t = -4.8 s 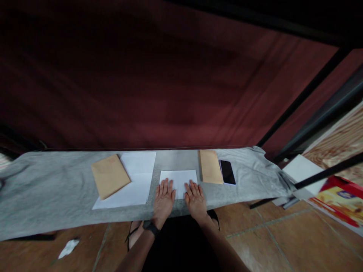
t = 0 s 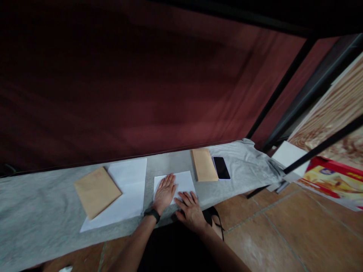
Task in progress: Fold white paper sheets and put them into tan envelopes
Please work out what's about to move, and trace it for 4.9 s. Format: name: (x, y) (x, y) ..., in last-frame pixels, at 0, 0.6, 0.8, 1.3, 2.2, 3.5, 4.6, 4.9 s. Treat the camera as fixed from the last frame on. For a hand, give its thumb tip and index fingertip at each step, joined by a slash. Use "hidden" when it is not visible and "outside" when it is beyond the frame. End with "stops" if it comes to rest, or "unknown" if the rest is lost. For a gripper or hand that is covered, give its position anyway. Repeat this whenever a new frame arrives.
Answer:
folded white paper sheet: (174, 187) (175, 188) (174, 189) (174, 189) (174, 189) (175, 187) (176, 174) (176, 187)
left hand: (175, 186)/(176, 177) (171, 210)/(175, 197) (173, 211)/(175, 198) (170, 206)/(165, 194) unknown
right hand: (175, 213)/(174, 200) (178, 211)/(174, 201) (179, 211)/(176, 199) (188, 206)/(189, 193) (183, 192)/(180, 187) (194, 192)/(194, 188) (186, 191)/(180, 187) (189, 206)/(182, 200)

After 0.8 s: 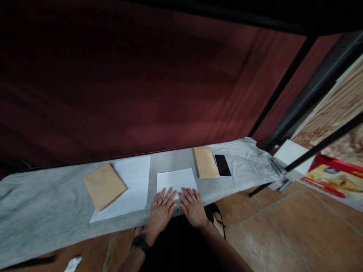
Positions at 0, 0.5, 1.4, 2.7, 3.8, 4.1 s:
folded white paper sheet: (176, 185) (176, 185) (176, 185) (177, 184) (178, 171) (178, 183)
left hand: (175, 206)/(177, 193) (173, 201)/(168, 190) unknown
right hand: (181, 205)/(178, 194) (190, 201)/(190, 189) (185, 187)/(182, 183) (196, 188)/(196, 185) (187, 187)/(182, 183) (191, 201)/(184, 196)

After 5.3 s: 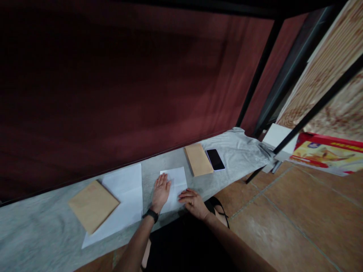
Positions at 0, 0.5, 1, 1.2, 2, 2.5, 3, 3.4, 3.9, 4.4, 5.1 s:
left hand: (169, 183)/(167, 175) (162, 198)/(157, 191) (157, 202)/(154, 191) (165, 193)/(163, 184) (173, 180)/(170, 172) (172, 201)/(170, 189) (171, 213)/(172, 199) (171, 212)/(171, 198) (160, 211)/(168, 197) (163, 215)/(169, 204) (156, 211)/(165, 203)
right hand: (185, 204)/(178, 204) (185, 200)/(178, 201) (186, 200)/(175, 199) (185, 201)/(175, 200) (185, 201)/(176, 199) (184, 201)/(176, 199) (181, 200)/(174, 197) (171, 186)/(167, 180) (178, 184)/(172, 180) (188, 199)/(179, 196) (190, 199)/(181, 198)

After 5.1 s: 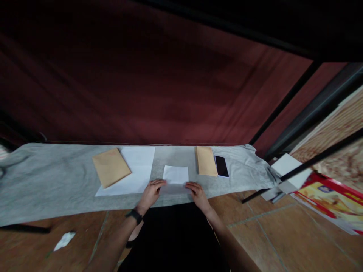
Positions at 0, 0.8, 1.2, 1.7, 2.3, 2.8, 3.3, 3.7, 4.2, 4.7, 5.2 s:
left hand: (159, 189)/(168, 185) (165, 182)/(166, 184) (162, 186)/(170, 183) (163, 191)/(174, 186) (163, 195)/(173, 187) (161, 198)/(175, 188) (161, 197)/(175, 187) (160, 197)/(174, 186) (160, 196)/(174, 186) (182, 182)/(186, 175) (177, 173)/(177, 165)
right hand: (190, 191)/(183, 187) (188, 184)/(185, 185) (193, 185)/(186, 183) (187, 184)/(182, 180) (176, 175)/(174, 168) (172, 182)/(170, 175) (174, 173)/(172, 167) (179, 191)/(176, 182) (190, 200)/(181, 191) stops

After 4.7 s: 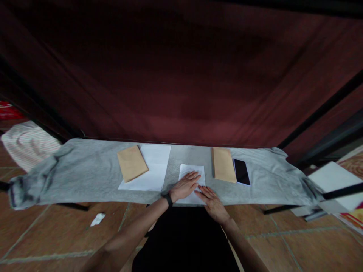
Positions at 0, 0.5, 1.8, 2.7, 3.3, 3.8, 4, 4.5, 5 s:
folded white paper sheet: (191, 184) (191, 183) (193, 175) stops
left hand: (196, 185)/(201, 178) (192, 174)/(192, 166) (181, 178)/(181, 180) (182, 172)/(180, 173) (183, 170)/(180, 170) (185, 171)/(183, 169) (196, 177)/(195, 168) (190, 178)/(187, 169) (187, 178)/(183, 168)
right hand: (208, 204)/(195, 193) (205, 204)/(195, 192) (204, 180)/(205, 175) (202, 174)/(205, 170) (191, 177)/(192, 169) (191, 177)/(193, 168) (193, 179)/(193, 169) (193, 177)/(195, 168) (201, 179)/(205, 171)

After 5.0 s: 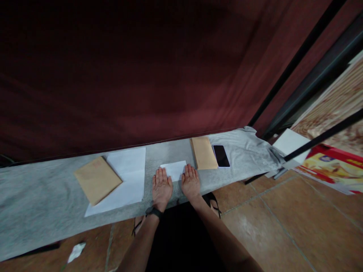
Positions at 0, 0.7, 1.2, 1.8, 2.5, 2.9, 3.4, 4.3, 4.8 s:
left hand: (169, 178)/(163, 169) (169, 179)/(163, 170) (183, 186)/(178, 175) (172, 185)/(164, 176) (172, 186)/(165, 176) (179, 177)/(178, 168) (173, 175)/(168, 166) (172, 176)/(168, 167) (179, 173)/(174, 165)
right hand: (184, 175)/(187, 166) (178, 185)/(181, 174) (182, 186)/(180, 174) (185, 183)/(188, 173) (174, 178)/(174, 170) (179, 178)/(178, 167) (180, 174)/(183, 165) stops

